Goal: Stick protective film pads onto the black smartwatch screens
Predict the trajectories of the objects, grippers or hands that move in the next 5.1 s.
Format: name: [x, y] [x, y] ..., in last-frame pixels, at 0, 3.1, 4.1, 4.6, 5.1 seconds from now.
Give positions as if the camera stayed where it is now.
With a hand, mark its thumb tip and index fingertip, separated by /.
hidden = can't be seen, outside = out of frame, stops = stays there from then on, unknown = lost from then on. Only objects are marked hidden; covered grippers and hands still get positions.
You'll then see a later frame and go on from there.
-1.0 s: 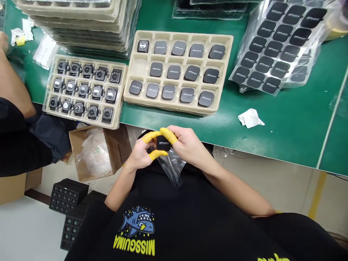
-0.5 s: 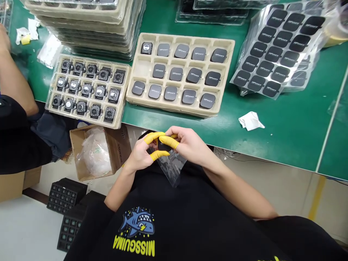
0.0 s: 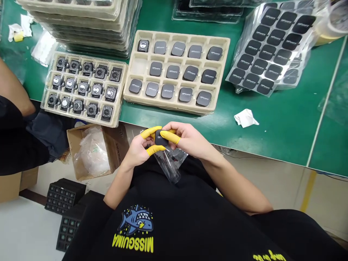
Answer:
black smartwatch with film pad: [161, 138] [131, 66] stops
black smartwatch with glossy screen: [143, 45] [139, 17] [231, 107] [223, 109] [207, 115]
left hand: [164, 150]/[161, 129] [104, 139]/[101, 128] [221, 115]/[205, 108] [224, 119]/[210, 115] [204, 125]/[196, 118]
right hand: [156, 138]/[161, 137] [128, 52]/[130, 45] [223, 113]/[217, 110] [240, 104]/[233, 111] unknown

